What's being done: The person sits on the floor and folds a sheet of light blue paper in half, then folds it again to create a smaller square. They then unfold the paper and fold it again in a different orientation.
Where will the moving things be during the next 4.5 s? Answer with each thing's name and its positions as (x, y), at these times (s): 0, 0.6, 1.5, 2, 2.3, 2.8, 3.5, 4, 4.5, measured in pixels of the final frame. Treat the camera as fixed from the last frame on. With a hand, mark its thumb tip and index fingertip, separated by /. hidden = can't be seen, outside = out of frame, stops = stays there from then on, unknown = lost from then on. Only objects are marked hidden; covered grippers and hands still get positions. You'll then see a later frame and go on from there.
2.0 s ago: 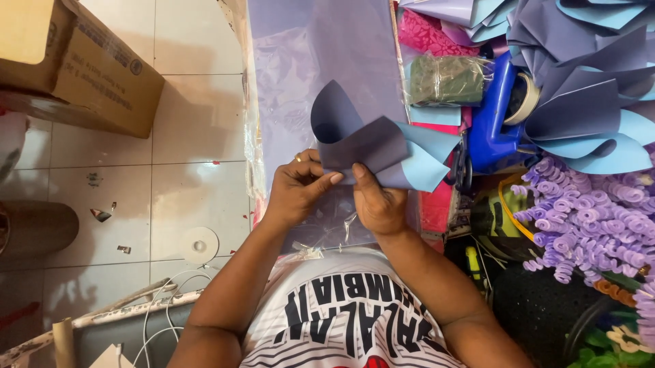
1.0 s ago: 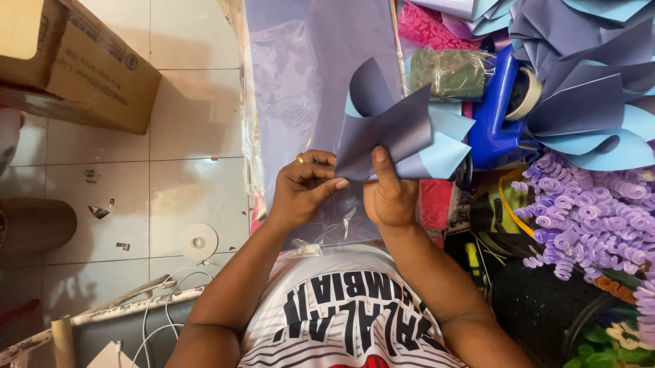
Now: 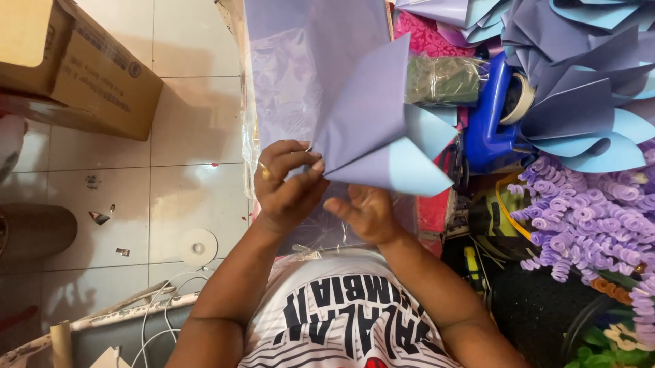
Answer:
purple and light blue paper sheet: (377, 131) (379, 156) (373, 153) (340, 123) (341, 118) (320, 113) (324, 126) (327, 132) (324, 132)
left hand: (330, 165)/(326, 169) (339, 184)/(327, 161) (348, 186)/(317, 149) (324, 167)/(323, 179) (314, 161)/(314, 184) (286, 138)/(290, 144) (303, 139)/(276, 127) (344, 164)/(328, 130) (342, 163)/(320, 129)
right hand: (331, 197)/(329, 172) (357, 170)/(349, 168) (357, 176)/(357, 160) (374, 156)/(371, 153) (387, 157)/(394, 140) (398, 164)/(442, 111) (336, 183)/(332, 161) (356, 162)/(362, 129) (366, 156)/(369, 126)

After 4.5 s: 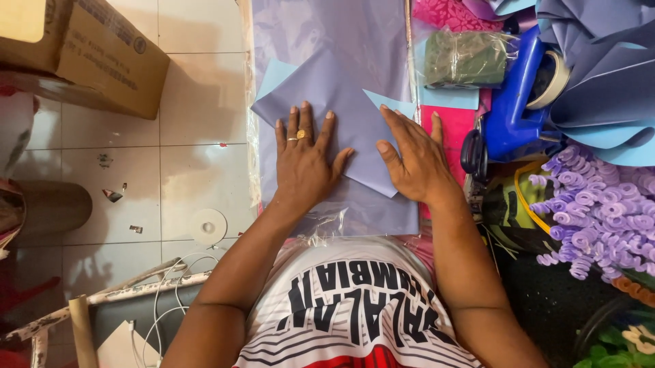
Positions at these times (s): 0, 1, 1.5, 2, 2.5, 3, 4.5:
left hand: (352, 150)/(330, 112) (338, 178)/(342, 158) (339, 178)/(342, 155) (328, 155)/(324, 165) (327, 146)/(322, 156) (334, 140)/(314, 136) (326, 145)/(325, 131)
right hand: (378, 143)/(382, 110) (371, 210)/(363, 180) (384, 179)/(377, 177) (393, 163)/(432, 113) (387, 137)/(407, 99) (391, 130)/(413, 92) (335, 164)/(327, 128)

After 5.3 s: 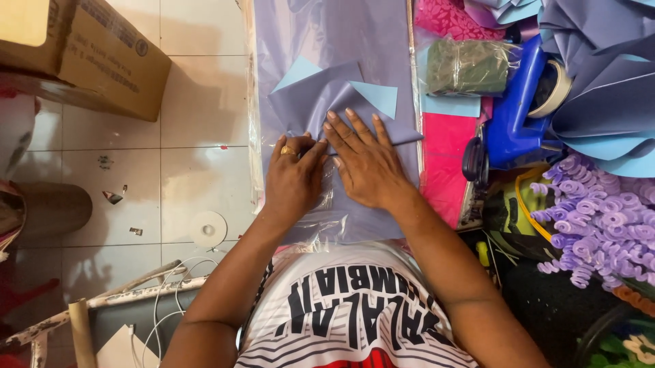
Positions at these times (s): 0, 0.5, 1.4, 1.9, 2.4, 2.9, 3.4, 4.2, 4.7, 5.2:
purple and light blue paper sheet: (338, 107) (336, 108) (356, 91) (385, 125) (372, 128) (380, 144) (379, 156) (392, 142) (386, 152) (353, 176)
left hand: (327, 155)/(326, 143) (326, 152)/(274, 119) (330, 152)/(310, 134) (334, 160)/(335, 160) (308, 150)/(310, 136) (294, 125)/(313, 131) (294, 144)/(328, 141) (334, 163)/(321, 127) (348, 192)/(345, 164) (349, 187)/(344, 186)
right hand: (336, 161)/(324, 126) (337, 160)/(325, 126) (344, 186)/(409, 138) (363, 154)/(372, 129) (350, 169)/(367, 134) (341, 181)/(346, 152) (350, 179)/(344, 168) (355, 167)/(357, 153) (352, 160)/(359, 149) (354, 177)/(372, 162)

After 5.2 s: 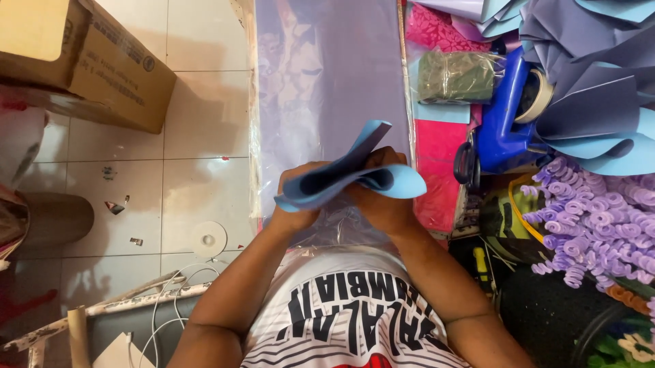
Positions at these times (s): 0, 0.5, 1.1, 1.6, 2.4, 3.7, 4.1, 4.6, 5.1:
purple and light blue paper sheet: (348, 178) (339, 140) (353, 136) (350, 139) (366, 165) (352, 113) (337, 105) (324, 116) (325, 125)
left hand: (344, 186)/(339, 186) (341, 171)/(341, 156) (343, 181)/(338, 166) (338, 173)/(337, 166) (342, 178)/(338, 175) (325, 165)/(324, 163) (303, 153)/(303, 159) (290, 152)/(276, 141) (296, 151)/(253, 108)
right hand: (349, 180)/(367, 166) (352, 181)/(355, 159) (356, 164)/(363, 142) (353, 166)/(358, 146) (361, 176)/(369, 151) (377, 161)/(370, 157) (383, 148)/(377, 162) (391, 160)/(425, 120) (391, 177)/(379, 174)

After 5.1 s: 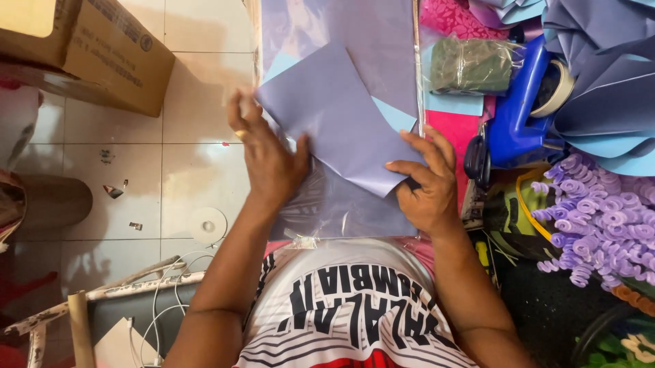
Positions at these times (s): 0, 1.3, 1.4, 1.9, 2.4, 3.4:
purple and light blue paper sheet: (334, 114) (346, 111) (346, 113) (341, 108) (342, 110) (358, 125)
left hand: (302, 141)/(259, 94) (313, 146)/(303, 118) (311, 143)/(300, 117) (313, 135)/(284, 96) (316, 132)/(315, 123) (339, 157)/(287, 110)
right hand: (400, 171)/(388, 168) (387, 139)/(429, 93) (388, 136)/(434, 89) (380, 132)/(381, 116) (381, 127)/(379, 120) (379, 143)/(391, 120)

